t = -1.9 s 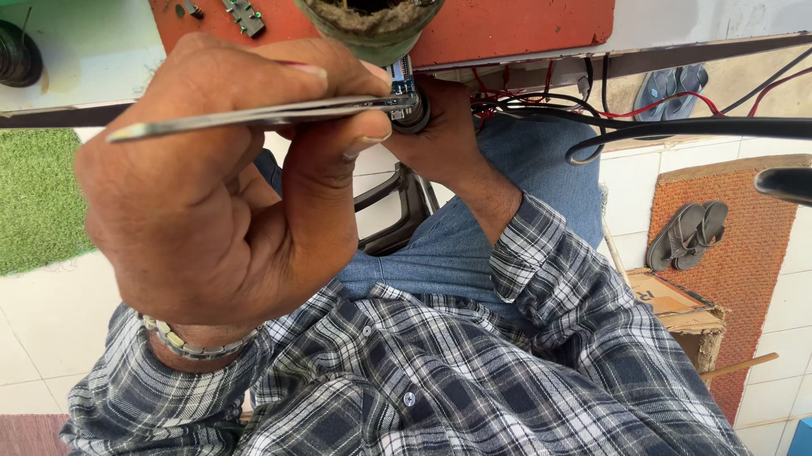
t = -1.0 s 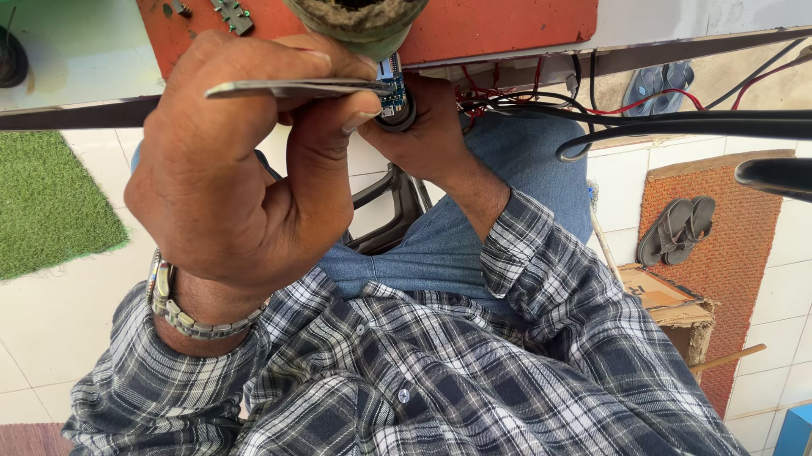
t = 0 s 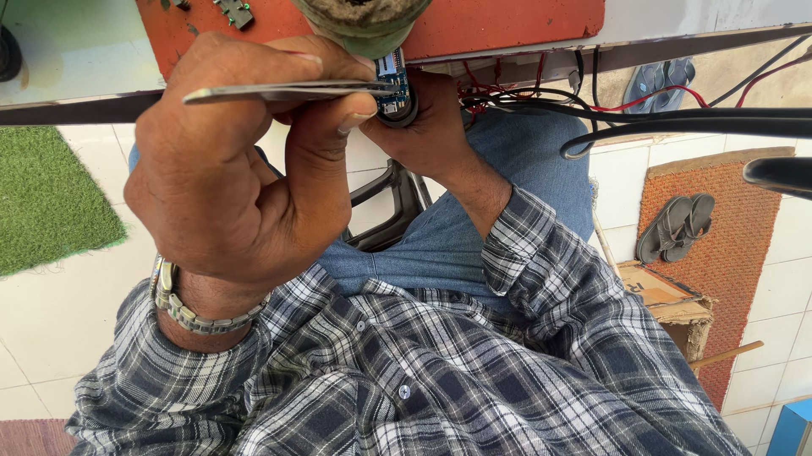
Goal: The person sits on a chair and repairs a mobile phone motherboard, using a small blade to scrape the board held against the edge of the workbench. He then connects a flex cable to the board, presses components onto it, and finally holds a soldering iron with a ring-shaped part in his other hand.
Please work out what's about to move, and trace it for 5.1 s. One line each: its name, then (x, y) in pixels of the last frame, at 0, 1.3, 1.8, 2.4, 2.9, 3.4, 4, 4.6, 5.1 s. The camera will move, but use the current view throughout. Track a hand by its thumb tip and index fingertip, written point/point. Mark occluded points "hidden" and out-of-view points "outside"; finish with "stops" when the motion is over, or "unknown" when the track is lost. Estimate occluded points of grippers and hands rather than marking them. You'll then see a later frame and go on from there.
metal tweezers: (292, 91) (255, 103) (259, 104) (256, 103) (246, 98) (254, 96) (259, 102) (264, 110) (264, 110)
left hand: (359, 81)/(304, 63) (322, 103)/(236, 73) (329, 102)/(244, 72) (326, 99)/(243, 74) (322, 97)/(230, 68) (325, 99)/(240, 68) (326, 99)/(244, 74) (331, 100)/(257, 73) (330, 101)/(258, 76)
right hand: (352, 116)/(360, 103) (352, 114)/(356, 95) (354, 113)/(358, 97) (352, 115)/(356, 104) (341, 114)/(345, 92) stops

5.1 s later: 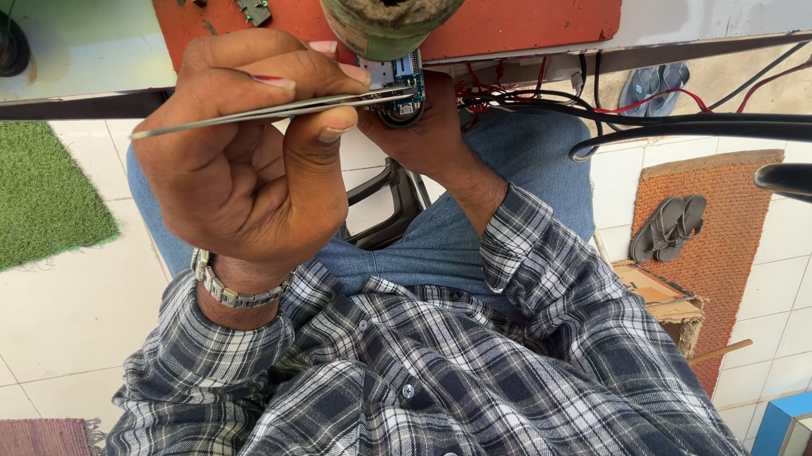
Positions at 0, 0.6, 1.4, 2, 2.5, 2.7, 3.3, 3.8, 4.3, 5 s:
metal tweezers: (274, 110) (273, 109) (277, 111) (273, 115) (277, 122) (282, 124) (288, 131) (289, 132) (284, 128) (281, 118)
left hand: (339, 102)/(270, 76) (341, 100)/(258, 77) (343, 102)/(274, 76) (338, 99)/(280, 75) (353, 102)/(280, 88) (356, 103)/(289, 88) (364, 105)/(290, 94) (364, 106)/(292, 95) (361, 104)/(297, 97) (361, 99)/(287, 86)

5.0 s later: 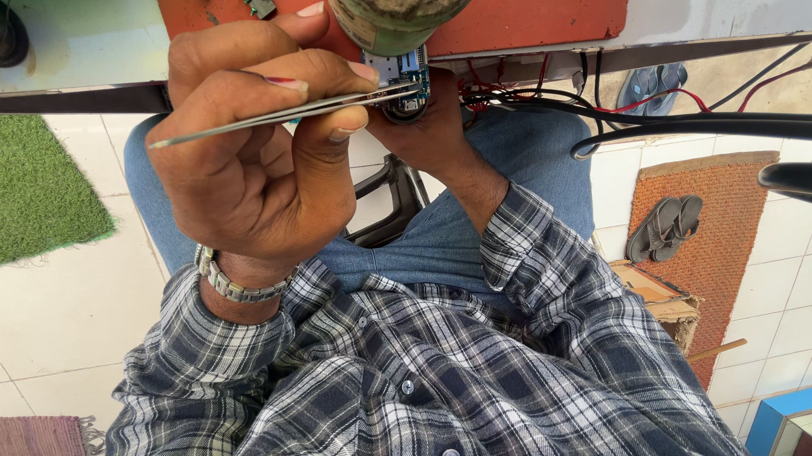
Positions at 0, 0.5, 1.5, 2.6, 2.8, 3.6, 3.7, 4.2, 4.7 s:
left hand: (364, 96)/(291, 82) (362, 96)/(288, 83) (366, 92)/(281, 82) (355, 107)/(272, 89) stops

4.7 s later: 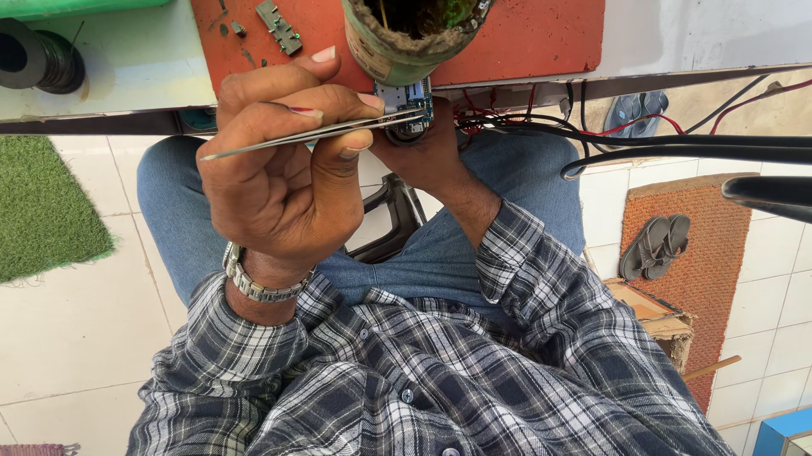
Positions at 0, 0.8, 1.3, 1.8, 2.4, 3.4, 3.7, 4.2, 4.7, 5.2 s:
black hot air gun: (405, 136) (407, 135) (407, 135) (409, 135) (410, 135) (456, 121) stops
right hand: (351, 128)/(358, 107) (351, 129)/(360, 107) (350, 129)/(359, 108) (352, 128)/(358, 104) (352, 128)/(361, 106) (380, 117)/(387, 97) (391, 111)/(400, 91) (386, 110)/(394, 90) (383, 111)/(392, 88) (386, 110)/(396, 84)

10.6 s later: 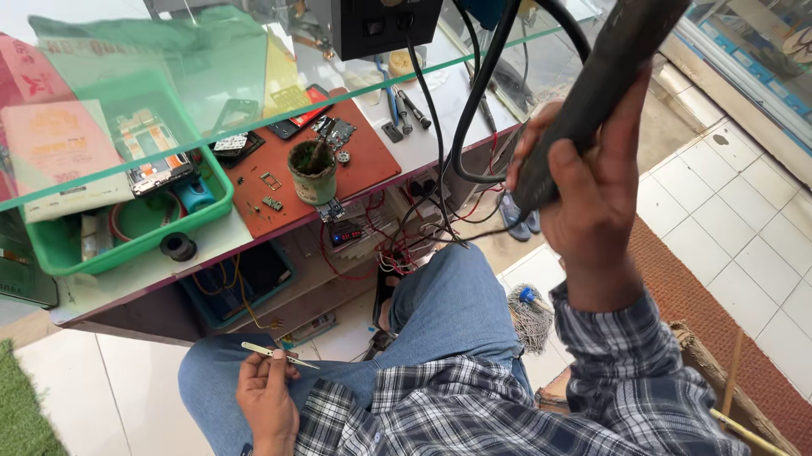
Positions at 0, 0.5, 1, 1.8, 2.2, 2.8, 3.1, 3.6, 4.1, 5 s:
metal tweezers: (279, 355) (271, 364) (274, 361) (366, 335) (382, 178) (365, 137) (367, 145) stops
black hot air gun: (596, 95) (551, 55) (497, 6) hidden hidden hidden hidden hidden hidden hidden
blue phone motherboard: (330, 210) (330, 210) (330, 210) (330, 210) (330, 210) (330, 210) (330, 210) (338, 211) (345, 208) (348, 196)
dirty green cup: (313, 171) (313, 171) (313, 171) (313, 171) (313, 171) (313, 171) (313, 171) (313, 171) (318, 174) (295, 166)
left hand: (276, 339)/(268, 332) (266, 343)/(262, 338) (270, 345)/(264, 339) (340, 377)/(325, 363) (273, 383)/(268, 381) (284, 381)/(282, 382) (291, 348)/(278, 334) (332, 204)/(267, 154) (337, 200)/(269, 157) (312, 168)/(274, 153)

